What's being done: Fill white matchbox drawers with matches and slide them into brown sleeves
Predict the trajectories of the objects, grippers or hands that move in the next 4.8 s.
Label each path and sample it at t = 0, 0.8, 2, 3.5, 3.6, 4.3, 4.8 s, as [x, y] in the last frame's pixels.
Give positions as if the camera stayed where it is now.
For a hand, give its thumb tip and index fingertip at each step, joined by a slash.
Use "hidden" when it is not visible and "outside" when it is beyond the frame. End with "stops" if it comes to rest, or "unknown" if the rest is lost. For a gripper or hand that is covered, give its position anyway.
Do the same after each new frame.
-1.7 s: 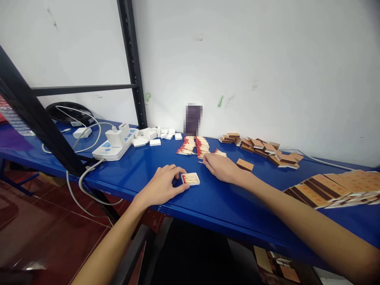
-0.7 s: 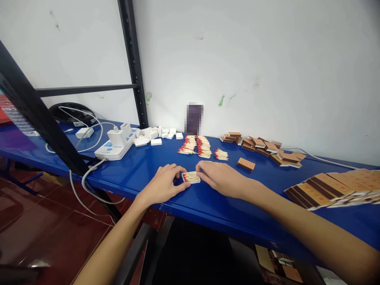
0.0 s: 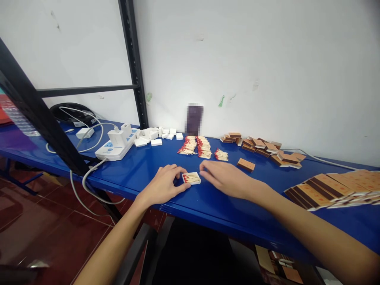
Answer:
white matchbox drawer: [191, 178] [194, 180] [191, 185] [192, 188] [192, 191] hidden hidden
brown matchbox sleeve: [246, 165] [213, 184] [203, 185] [203, 192] [204, 196] [311, 188] [315, 190]
left hand: [191, 183]/[189, 177] [192, 185]/[192, 179] [196, 196]/[196, 171] [195, 182]/[199, 178] [195, 184]/[199, 180] [199, 189]/[200, 187] [179, 157]/[179, 155]
right hand: [205, 171]/[205, 174] [207, 189]/[202, 175] [199, 193]/[196, 182] [199, 202]/[196, 184] [200, 204]/[198, 187] [312, 192]/[312, 188] [296, 151]/[296, 150]

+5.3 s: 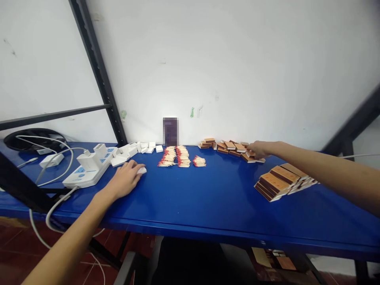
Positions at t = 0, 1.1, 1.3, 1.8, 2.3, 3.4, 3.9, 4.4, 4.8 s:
white matchbox drawer: [141, 170] [178, 205] [179, 204] [178, 203] [181, 200] [178, 198] stops
brown matchbox sleeve: [252, 152] hidden hidden [229, 177] stops
left hand: [142, 173]/[145, 166] [174, 204]/[167, 200] [176, 207]/[174, 194] [178, 210]/[176, 202] [184, 213]/[177, 199] [170, 209]/[177, 196] [175, 205]/[176, 195] stops
right hand: [246, 145]/[252, 150] [202, 162]/[203, 164] [200, 162]/[202, 164] [187, 199]/[186, 201] [200, 174]/[198, 174] [181, 206]/[176, 198] [182, 205]/[175, 201] [181, 211]/[174, 204] [198, 169]/[196, 168]

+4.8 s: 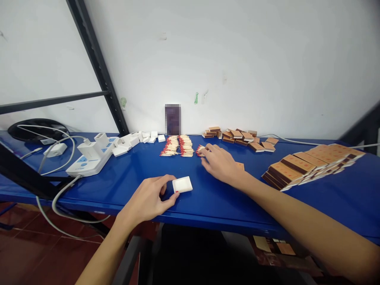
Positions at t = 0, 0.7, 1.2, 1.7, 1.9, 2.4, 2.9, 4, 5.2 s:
red-tipped match: hidden hidden hidden [191, 167] [181, 178] hidden hidden hidden hidden
right hand: [202, 158]/[199, 158] [199, 162]/[201, 165] [194, 170]/[194, 170] [194, 167]/[195, 171] [187, 174]/[187, 178] [189, 172]/[191, 174] [194, 165]/[195, 168] [191, 167]/[192, 168] [203, 154]/[205, 156]

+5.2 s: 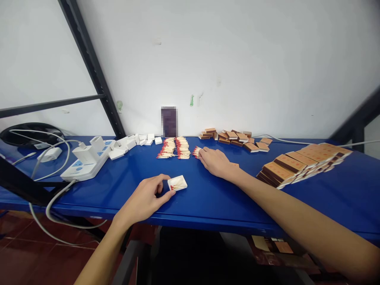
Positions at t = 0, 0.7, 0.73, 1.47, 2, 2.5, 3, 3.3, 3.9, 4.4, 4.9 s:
red-tipped match: hidden hidden hidden hidden hidden hidden [193, 166] [179, 180] hidden hidden hidden
right hand: [199, 156]/[202, 158] [189, 168]/[190, 170] [185, 171]/[187, 173] [182, 183]/[181, 187] [183, 180]/[178, 185] [204, 157]/[203, 158] [197, 164]/[198, 167] [184, 175]/[184, 177] [181, 177]/[182, 178] [203, 156]/[203, 156] [201, 157]/[202, 160]

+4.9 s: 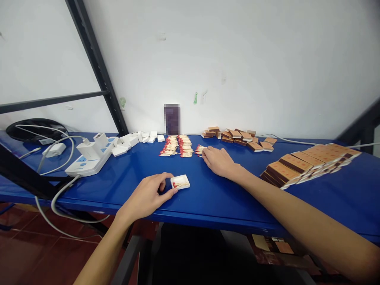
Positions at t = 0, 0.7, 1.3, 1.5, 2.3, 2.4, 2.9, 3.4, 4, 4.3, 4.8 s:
right hand: [203, 155]/[205, 158] [201, 164]/[203, 167] [189, 164]/[187, 166] [191, 153]/[188, 155] [181, 170]/[182, 171] [185, 162]/[185, 163] [189, 158]/[191, 160] [184, 170]/[184, 174] [187, 160]/[187, 159] [190, 158]/[191, 159] [188, 159]/[189, 162]

